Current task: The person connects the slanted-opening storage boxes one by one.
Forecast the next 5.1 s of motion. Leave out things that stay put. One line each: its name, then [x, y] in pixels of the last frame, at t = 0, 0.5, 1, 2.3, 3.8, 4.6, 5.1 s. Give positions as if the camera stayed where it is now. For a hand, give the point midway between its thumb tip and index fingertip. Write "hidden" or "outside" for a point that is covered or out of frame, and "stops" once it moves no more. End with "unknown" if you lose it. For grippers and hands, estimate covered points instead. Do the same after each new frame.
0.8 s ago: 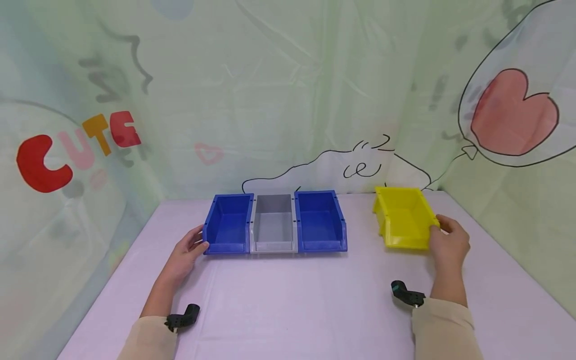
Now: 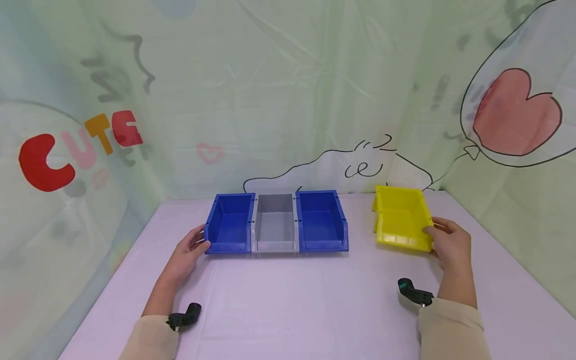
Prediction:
yellow plastic storage bin: [402, 217] [399, 216] [393, 212] [380, 200] [371, 206] stops
right hand: [442, 222] [440, 219] [435, 214] [420, 202] [410, 208] [398, 193] [386, 195]

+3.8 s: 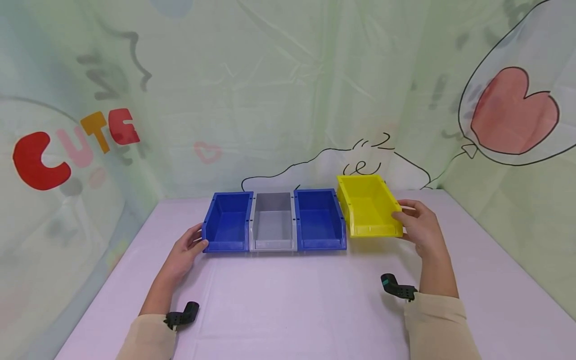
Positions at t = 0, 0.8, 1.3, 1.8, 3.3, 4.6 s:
yellow plastic storage bin: [369, 205] [369, 206] [369, 206] [369, 206] [369, 206] [366, 217]
right hand: [408, 206] [396, 192] [384, 194] [363, 206] [356, 214] [353, 222]

